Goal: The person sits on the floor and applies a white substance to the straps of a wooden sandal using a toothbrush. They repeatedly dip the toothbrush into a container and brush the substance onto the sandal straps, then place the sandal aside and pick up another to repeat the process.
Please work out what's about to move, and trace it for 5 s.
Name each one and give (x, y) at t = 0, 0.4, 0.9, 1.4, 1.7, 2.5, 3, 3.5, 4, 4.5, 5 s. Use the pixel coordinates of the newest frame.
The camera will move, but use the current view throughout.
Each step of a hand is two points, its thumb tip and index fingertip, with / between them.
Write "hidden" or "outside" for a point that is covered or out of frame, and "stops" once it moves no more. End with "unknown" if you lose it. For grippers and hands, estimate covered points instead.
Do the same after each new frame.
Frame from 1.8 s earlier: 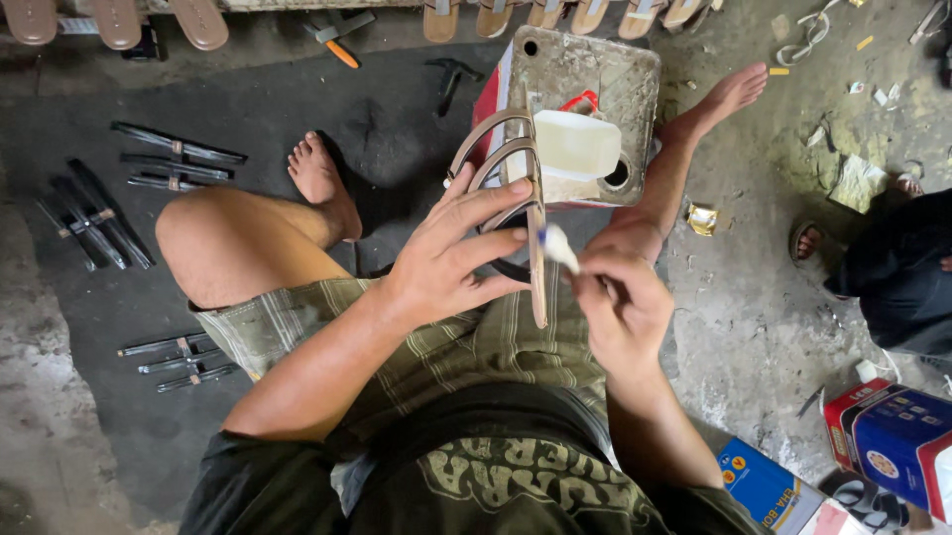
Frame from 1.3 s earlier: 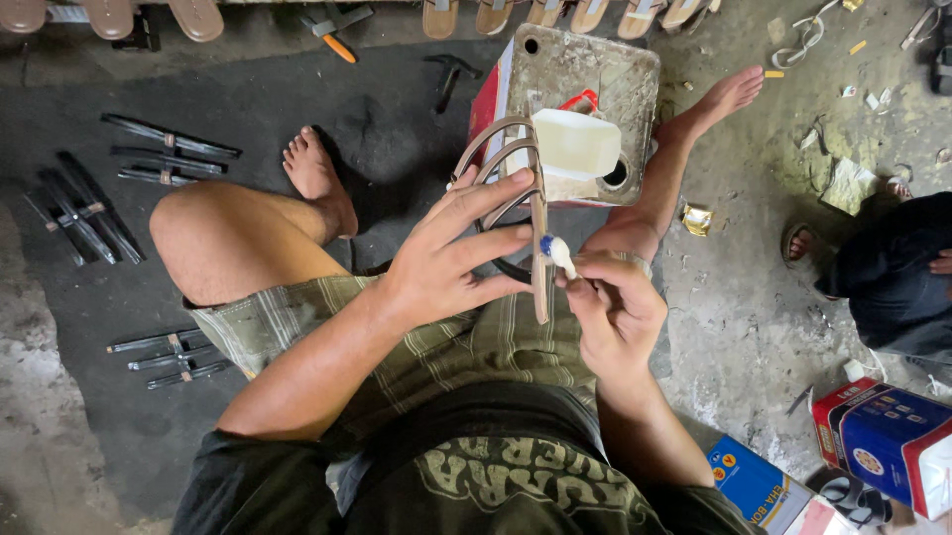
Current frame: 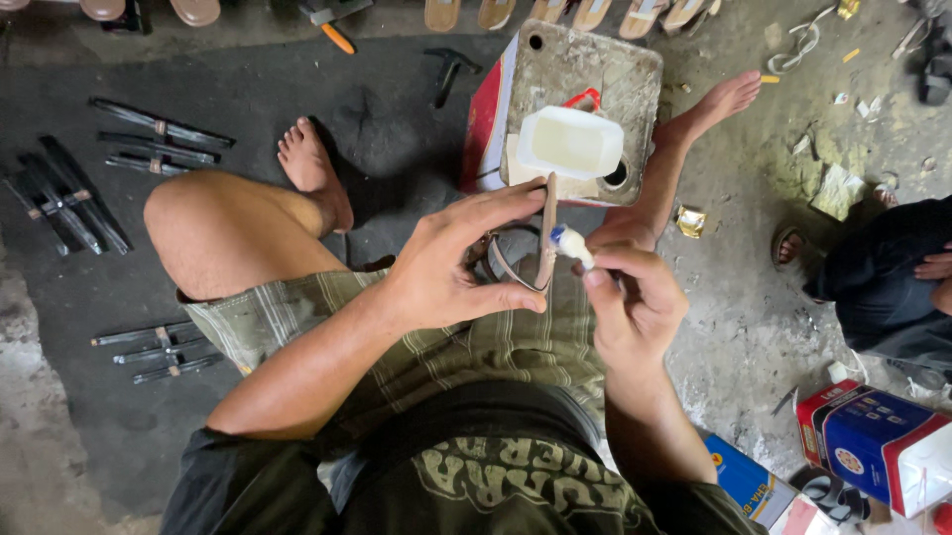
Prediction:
white and blue toothbrush: (589, 263) (591, 250) (584, 251) (583, 246) (570, 261) (563, 262) (581, 276) (596, 152) (613, 248) (581, 264) (582, 286)
tan strapped sandal: (544, 238) (540, 254) (520, 277) (514, 281) (509, 275) (508, 292) (488, 255) (485, 215) (525, 277) (525, 289) (523, 279)
left hand: (534, 314)/(535, 196) (530, 308)/(532, 185) (511, 263)/(528, 170) (505, 247)/(521, 165) (493, 224)/(509, 155) (477, 213)/(513, 164) (416, 161)/(464, 162) (438, 165)/(450, 120) (511, 275)/(511, 163) (522, 291)/(520, 179) (518, 269)/(504, 167)
right hand: (594, 272)/(600, 263) (595, 257)/(600, 247) (588, 254)/(596, 247) (591, 245)/(595, 238) (578, 257)/(585, 251) (574, 259)/(577, 255) (588, 283)/(586, 269) (591, 160)/(595, 151) (619, 254)/(624, 238) (583, 263)/(590, 254) (586, 280)/(591, 270)

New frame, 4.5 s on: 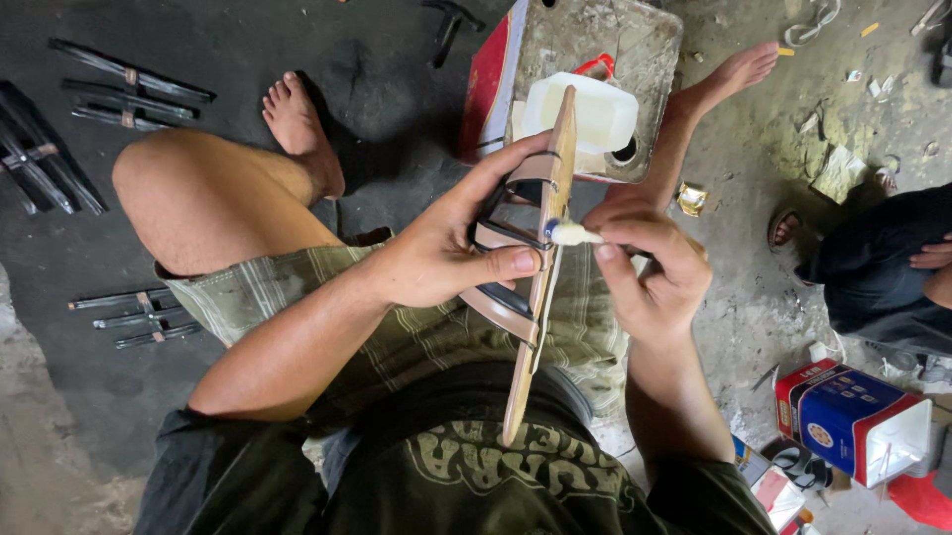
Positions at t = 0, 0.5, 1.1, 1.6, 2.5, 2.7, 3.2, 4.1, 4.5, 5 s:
white and blue toothbrush: (598, 239) (595, 262) (603, 257) (595, 290) (601, 308) (601, 294) (635, 357) (604, 113) (639, 194) (585, 235)
tan strapped sandal: (540, 265) (537, 253) (537, 234) (519, 206) (516, 201) (522, 211) (507, 177) (498, 122) (521, 147) (550, 155)
left hand: (537, 266)/(540, 143) (533, 242)/(523, 128) (521, 245)/(512, 127) (515, 254)/(464, 113) (515, 229)/(457, 94) (523, 242)/(469, 111) (479, 170)/(422, 74) (515, 178)/(466, 85) (511, 208)/(510, 157) (516, 241)/(509, 240)
right hand: (599, 238)/(609, 228) (600, 255)/(606, 246) (609, 256)/(618, 247) (599, 288)/(607, 278) (614, 305)/(616, 295) (609, 291)/(611, 281) (584, 357)/(622, 313) (615, 125)/(612, 106) (646, 199)/(643, 191) (590, 249)/(593, 234)

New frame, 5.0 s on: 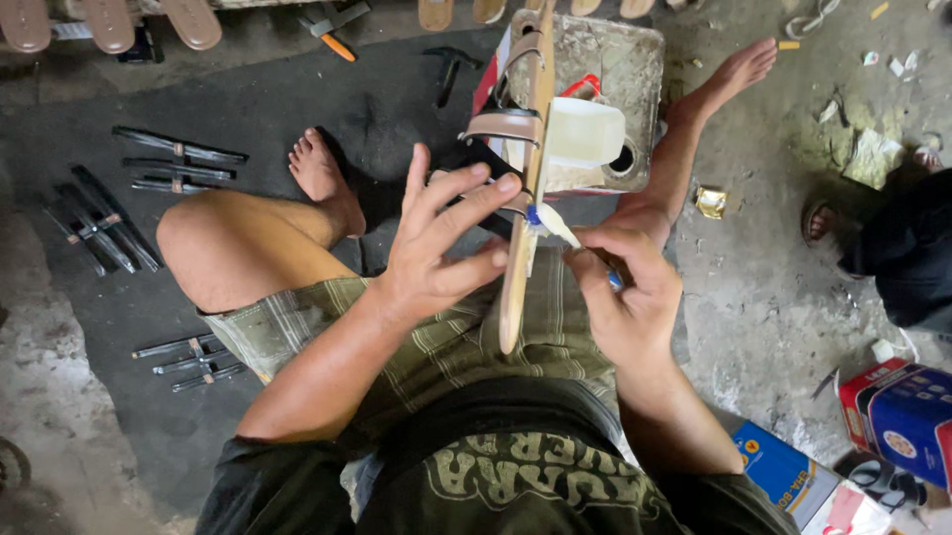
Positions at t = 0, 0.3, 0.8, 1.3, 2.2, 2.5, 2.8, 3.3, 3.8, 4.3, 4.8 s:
white and blue toothbrush: (574, 242) (563, 260) (573, 279) (592, 220) (594, 239) (590, 257) (598, 262) (587, 282) (592, 289) (581, 316) (586, 326)
tan strapped sandal: (527, 171) (521, 167) (527, 181) (551, 227) (552, 260) (551, 255) (553, 260) (546, 242) (544, 240) stops
left hand: (507, 254)/(496, 252) (501, 242)/(506, 234) (515, 231)/(511, 197) (542, 286)/(543, 204) (530, 269)/(524, 169) (522, 243)/(514, 153) (527, 245)/(519, 158) (513, 225)/(495, 148) (510, 222)/(495, 148) (500, 210)/(486, 143) (498, 207)/(488, 144)
right hand: (580, 255)/(581, 240) (566, 272)/(569, 258) (571, 284)/(578, 271) (596, 234)/(599, 219) (595, 244)/(599, 234) (589, 260)/(592, 248) (607, 264)/(610, 253) (590, 284)/(593, 275) (599, 290)/(602, 279) (583, 314)/(588, 305) (597, 322)/(596, 311)

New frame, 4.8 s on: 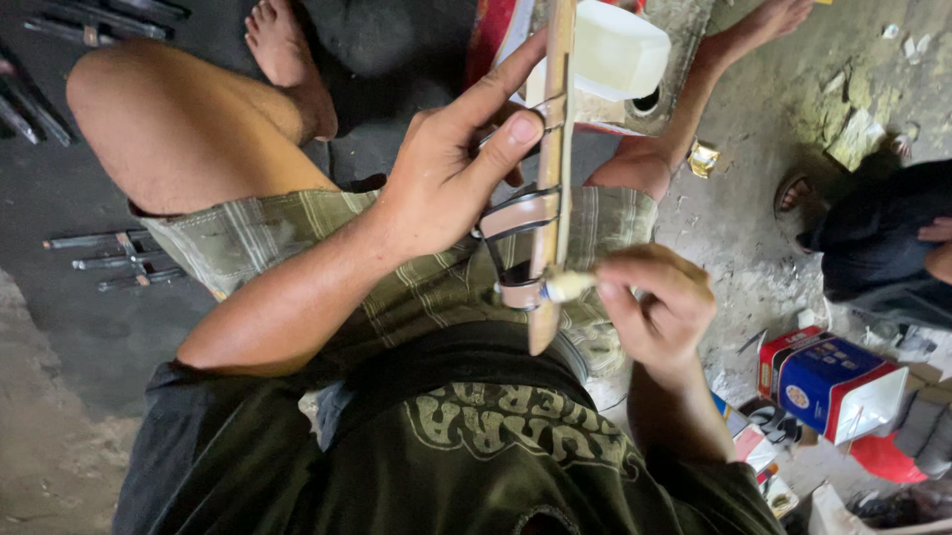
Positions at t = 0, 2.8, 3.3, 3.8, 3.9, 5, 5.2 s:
white and blue toothbrush: (592, 279) (612, 141) (614, 150) (645, 146) (631, 146) (651, 85) (662, 52)
tan strapped sandal: (550, 166) outside stops
tan strapped sandal: outside outside outside outside outside (461, 95) (464, 54)
right hand: (604, 276)/(608, 265) (566, 165)/(560, 166) (571, 174)/(564, 174) (594, 171)/(592, 172) (585, 162)/(583, 155) (656, 106)/(665, 87) (644, 80)/(639, 56)

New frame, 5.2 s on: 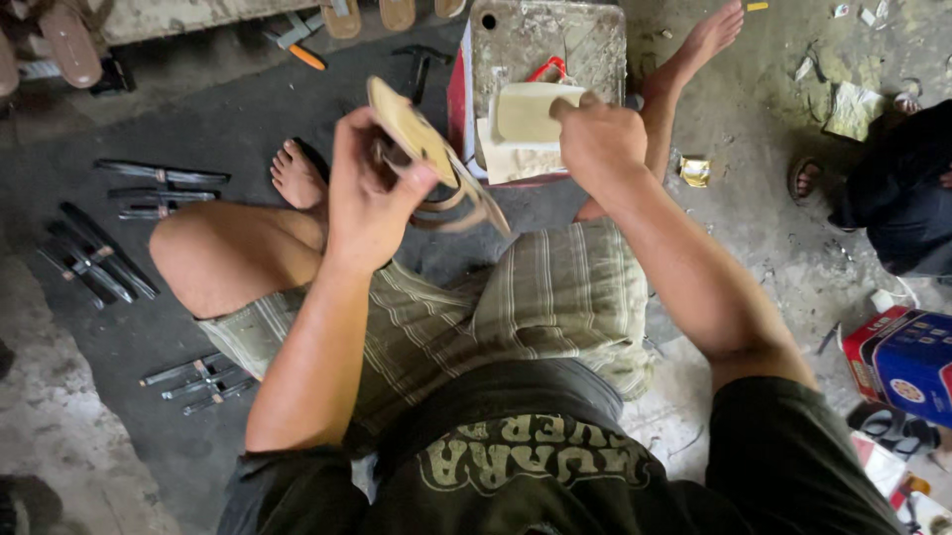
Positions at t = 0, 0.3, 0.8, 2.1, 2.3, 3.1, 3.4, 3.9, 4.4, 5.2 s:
white and blue toothbrush: (583, 107) (606, 168) (539, 223) (541, 235) (553, 227) (543, 229) (555, 204) (546, 214) (549, 227) (546, 233)
tan strapped sandal: (428, 153) (408, 143) (491, 169) (491, 182) (498, 197) (503, 201) (514, 224) (501, 245) (506, 256) (489, 243)
left hand: (426, 167)/(391, 120) (460, 200)/(378, 128) (504, 258)/(482, 206) (506, 264)/(478, 198) (508, 273)/(481, 200) (510, 276)/(471, 150) (506, 277)/(488, 154) (469, 229)/(477, 141) (456, 198)/(477, 145) (399, 157)/(463, 154)
right hand: (576, 132)/(566, 115) (614, 172)/(608, 157) (555, 234)/(547, 217) (549, 241)/(547, 228) (557, 234)/(557, 220) (547, 233)/(548, 218) (559, 211)/(561, 200) (549, 212)/(554, 204) (562, 219)/(558, 208) (563, 225)/(557, 212)

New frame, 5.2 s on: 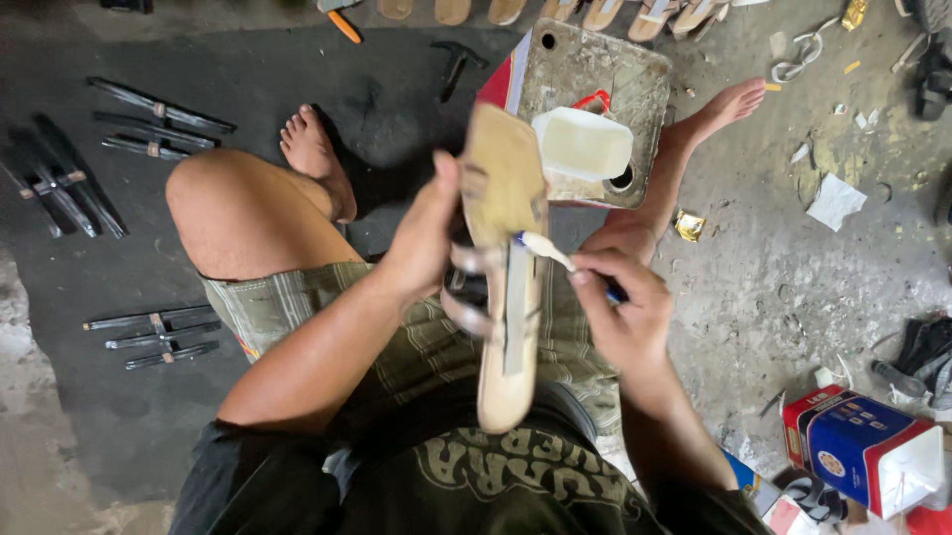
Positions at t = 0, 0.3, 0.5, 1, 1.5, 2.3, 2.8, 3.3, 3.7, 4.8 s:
white and blue toothbrush: (571, 265) (615, 151) (623, 148) (626, 229) (583, 248) (592, 268) (587, 269) (585, 305) (584, 311) (585, 290)
tan strapped sandal: (506, 260) (518, 257) (510, 239) (530, 257) (536, 262) (534, 251) (532, 244) (514, 219) (509, 215) (522, 231)
left hand: (446, 158)/(503, 168) (477, 178)/(516, 169) (478, 179)/(505, 146) (516, 247)/(512, 133) (530, 265)/(530, 150) (527, 256)/(511, 147) (526, 265)/(502, 149) (512, 259)/(457, 143) (504, 255)/(445, 139) (510, 263)/(467, 143)
right hand: (589, 260)/(586, 247) (624, 165)/(624, 155) (601, 152)/(604, 148) (625, 232)/(624, 218) (584, 246)/(590, 237) (602, 271)/(608, 262) (593, 271)/(600, 261) (591, 305)/(595, 295) (588, 312)/(594, 300) (591, 300)/(592, 289)

